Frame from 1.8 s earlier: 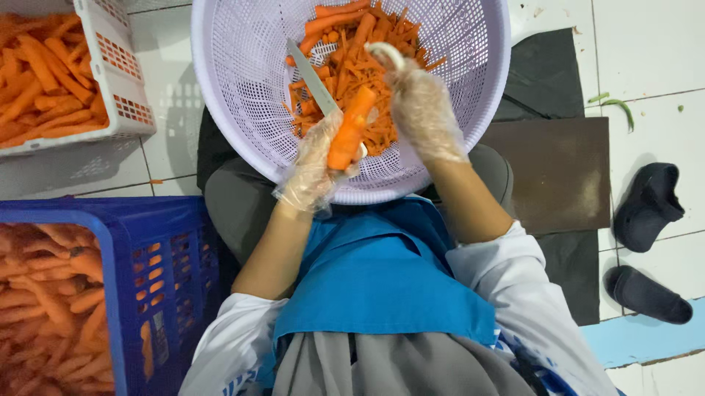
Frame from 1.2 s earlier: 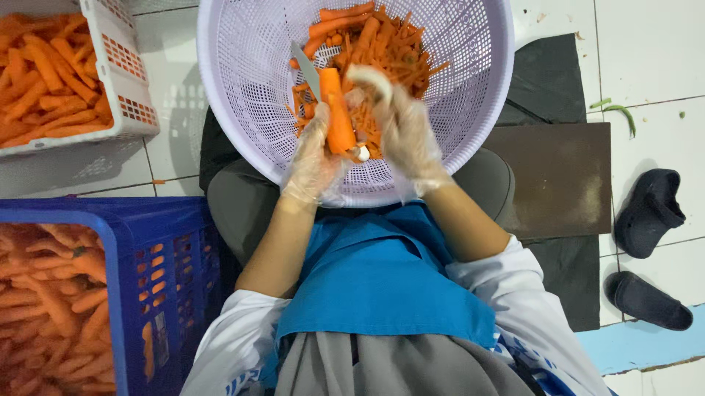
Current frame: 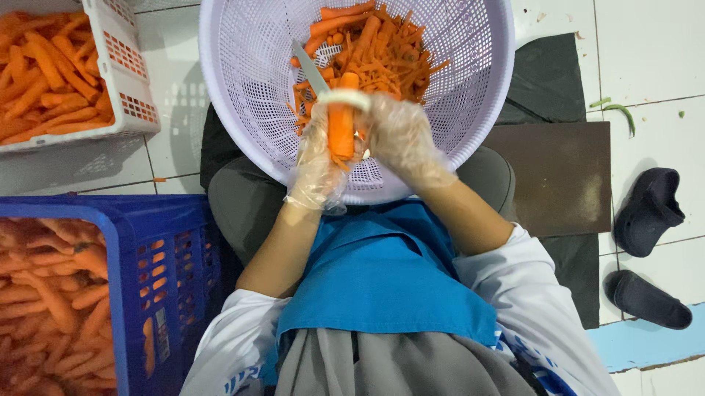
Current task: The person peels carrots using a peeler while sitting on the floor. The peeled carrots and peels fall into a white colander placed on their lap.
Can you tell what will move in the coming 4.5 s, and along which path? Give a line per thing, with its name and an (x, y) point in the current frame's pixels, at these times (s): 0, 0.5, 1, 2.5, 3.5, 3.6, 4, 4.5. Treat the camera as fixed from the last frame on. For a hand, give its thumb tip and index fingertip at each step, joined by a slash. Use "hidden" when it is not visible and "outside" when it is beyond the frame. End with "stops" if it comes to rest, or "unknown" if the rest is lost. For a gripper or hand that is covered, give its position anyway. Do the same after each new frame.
white Y-shaped peeler: (350, 101) (344, 114) (349, 109) (392, 51) (395, 48) (400, 57) (409, 42) (348, 117)
short thick carrot: (343, 119) (342, 117) (344, 121) (342, 118) (348, 124) (339, 113) (368, 113) (351, 112)
left hand: (318, 108)/(346, 104) (315, 113)/(331, 103) (322, 112)/(347, 108) (319, 107)/(341, 101) (325, 114)/(344, 111) (325, 105)/(340, 90) (328, 98)/(343, 85) (329, 95)/(369, 110)
right hand: (362, 110)/(370, 106) (359, 122)/(371, 122) (357, 114)/(370, 115) (397, 72)/(395, 79) (393, 64)/(384, 79) (394, 66)/(381, 90) (372, 88)/(373, 72) (362, 131)/(369, 129)

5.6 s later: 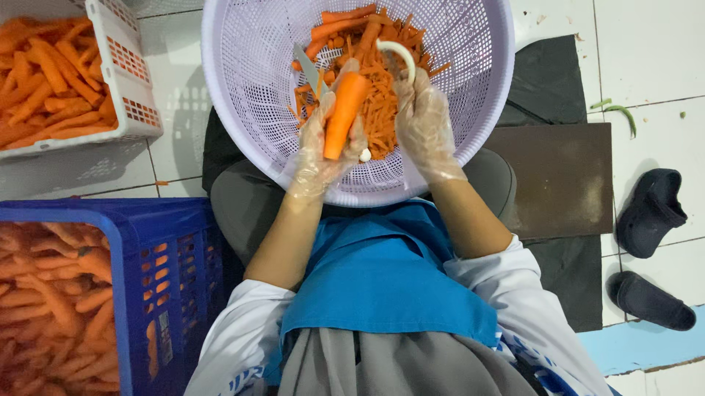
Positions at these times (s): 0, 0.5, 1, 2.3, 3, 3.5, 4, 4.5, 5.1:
white Y-shaped peeler: (400, 57) (419, 48) (349, 130) (355, 128) (398, 64) (463, 39) (426, 13) outside (391, 1)
short thick carrot: (345, 114) (347, 121) (349, 123) (354, 125) (369, 85) (381, 79) (390, 74) (371, 33) outside
left hand: (326, 92)/(353, 68) (320, 105)/(352, 84) (325, 102)/(350, 87) (330, 103)/(356, 87) (309, 73)/(324, 75) (368, 92)/(383, 42) (382, 82)/(375, 44) (378, 25)/(377, 14) outside
right hand: (405, 81)/(400, 84) (415, 59)/(404, 72) (361, 137)/(373, 136) (368, 137)/(381, 133) (411, 86)/(406, 94) (458, 54)/(437, 73) (418, 37)/(408, 46) outside (408, 14)/(400, 17)

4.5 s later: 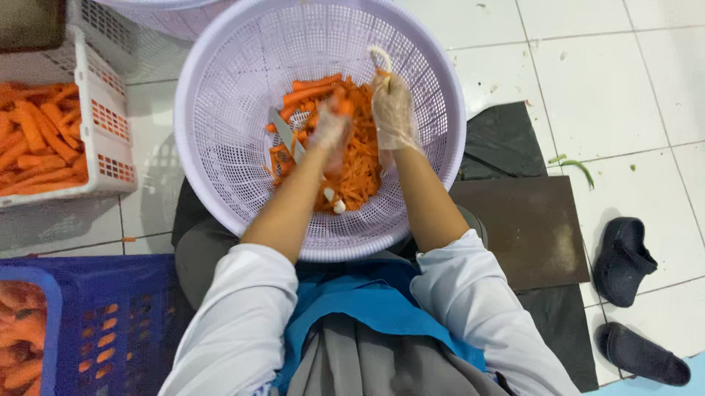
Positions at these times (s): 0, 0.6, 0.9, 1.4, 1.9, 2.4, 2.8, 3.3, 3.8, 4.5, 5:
white Y-shaped peeler: (381, 59) (344, 85) (366, 60) (370, 60) (354, 84) (363, 66) (391, 65) (393, 52) (349, 83) (412, 47) (354, 72)
short thick carrot: (342, 113) (341, 83) (344, 90) (347, 96) (343, 93) (346, 91) (350, 96) (347, 90) (336, 82) (352, 80) (351, 83)
left hand: (347, 107)/(347, 99) (327, 56)/(343, 38) (339, 61)/(357, 48) (340, 66)/(358, 61) (336, 62)/(357, 60) (330, 63)/(352, 69) (339, 75)/(357, 82) (334, 73)/(344, 62) (319, 59)/(329, 49) (371, 91)/(366, 72) (369, 102)/(357, 82)
right hand: (381, 76)/(370, 81) (358, 94)/(354, 97) (384, 76)/(372, 88) (378, 83)/(370, 93) (361, 96)/(357, 96) (370, 82)/(371, 87) (388, 82)/(377, 96) (399, 76)/(392, 52) (363, 91)/(353, 92) (389, 64)/(383, 78) (367, 82)/(362, 89)

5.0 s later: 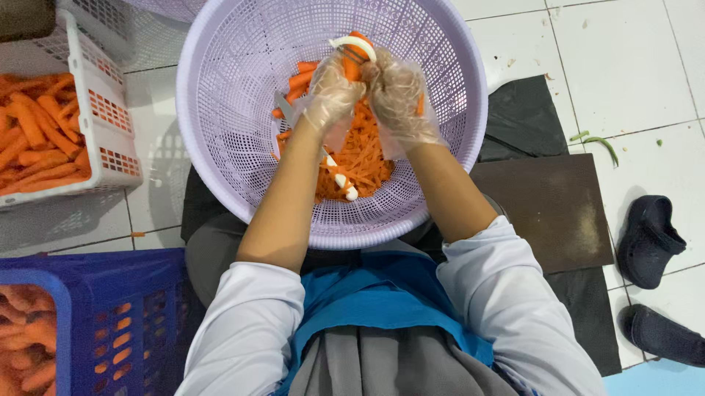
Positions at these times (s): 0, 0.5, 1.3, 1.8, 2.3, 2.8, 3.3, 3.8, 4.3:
white Y-shaped peeler: (357, 48) (374, 30) (390, 48) (402, 47) (402, 59) (396, 46) (368, 52) (335, 76) (324, 77)
long slender carrot: hidden hidden hidden (337, 99) (337, 99) (345, 84) (344, 78) (318, 103) (313, 127)
right hand: (370, 58)/(365, 67) (385, 55)/(384, 62) (393, 68)/(390, 78) (404, 56)/(400, 75) (395, 45)/(390, 74) (387, 46)/(380, 66) (352, 77)/(350, 93) (341, 84)/(327, 96) (340, 76)/(337, 79)

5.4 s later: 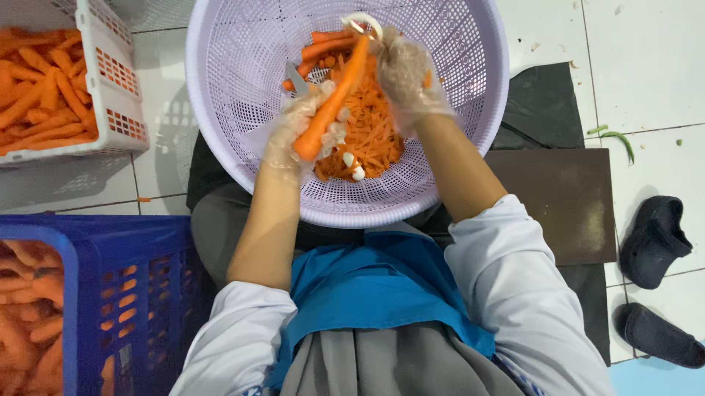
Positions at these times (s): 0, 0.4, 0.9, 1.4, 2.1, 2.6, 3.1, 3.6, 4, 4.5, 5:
white Y-shaped peeler: (366, 27) (339, 76) (341, 85) (376, 26) (329, 82) (359, 42) (347, 54) (422, 58) (425, 117) (363, 167) (351, 164)
long slender carrot: (336, 98) (333, 99) (333, 99) (328, 100) (331, 102) (334, 101) (329, 113) (366, 133) (381, 122) (336, 146) (341, 129)
left hand: (320, 86)/(337, 84) (330, 85)/(345, 78) (325, 81)/(338, 80) (320, 74)/(339, 67) (314, 78)/(335, 74) (326, 78)/(341, 74) (310, 95)/(345, 84) (363, 138)/(366, 121) (365, 133)/(348, 98) (327, 119)/(337, 91) (324, 122)/(345, 110)
right hand: (380, 45)/(372, 53) (352, 75)/(355, 78) (351, 85)/(346, 93) (390, 57)/(379, 62) (338, 88)/(341, 86) (368, 52)/(367, 65) (355, 64)/(357, 60) (388, 87)/(389, 86) (381, 129)/(388, 119) (366, 178)/(356, 166) (373, 173)/(373, 165)

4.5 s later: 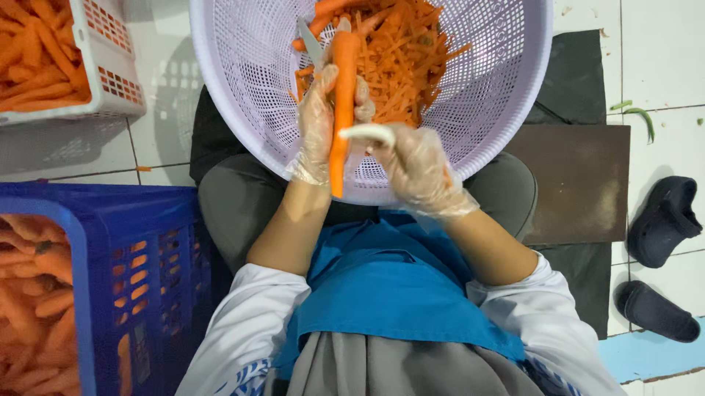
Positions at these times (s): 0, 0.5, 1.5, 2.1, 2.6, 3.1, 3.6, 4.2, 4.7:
white Y-shaped peeler: (372, 135) (356, 128) (399, 55) (423, 20) (396, 46) (393, 70) (389, 46) (413, 26) (373, 83)
long slender carrot: (344, 109) (350, 88) (373, 122) (369, 108) (369, 115) (363, 96) (366, 111) (376, 104) (366, 108)
left hand: (329, 71)/(340, 35) (324, 74)/(350, 60) (356, 107)/(375, 105) (350, 104)/(375, 95) (350, 105)/(371, 110) (344, 96)/(367, 91) (356, 100)/(367, 125) (376, 109)/(387, 104) (351, 105)/(367, 115)
right hand: (376, 148)/(365, 133) (379, 138)/(381, 131) (411, 69)/(412, 71) (403, 54)/(398, 54) (405, 53)/(408, 55) (404, 82)/(398, 80) (404, 57)/(415, 64) (388, 70)/(396, 63) (390, 92)/(393, 94)

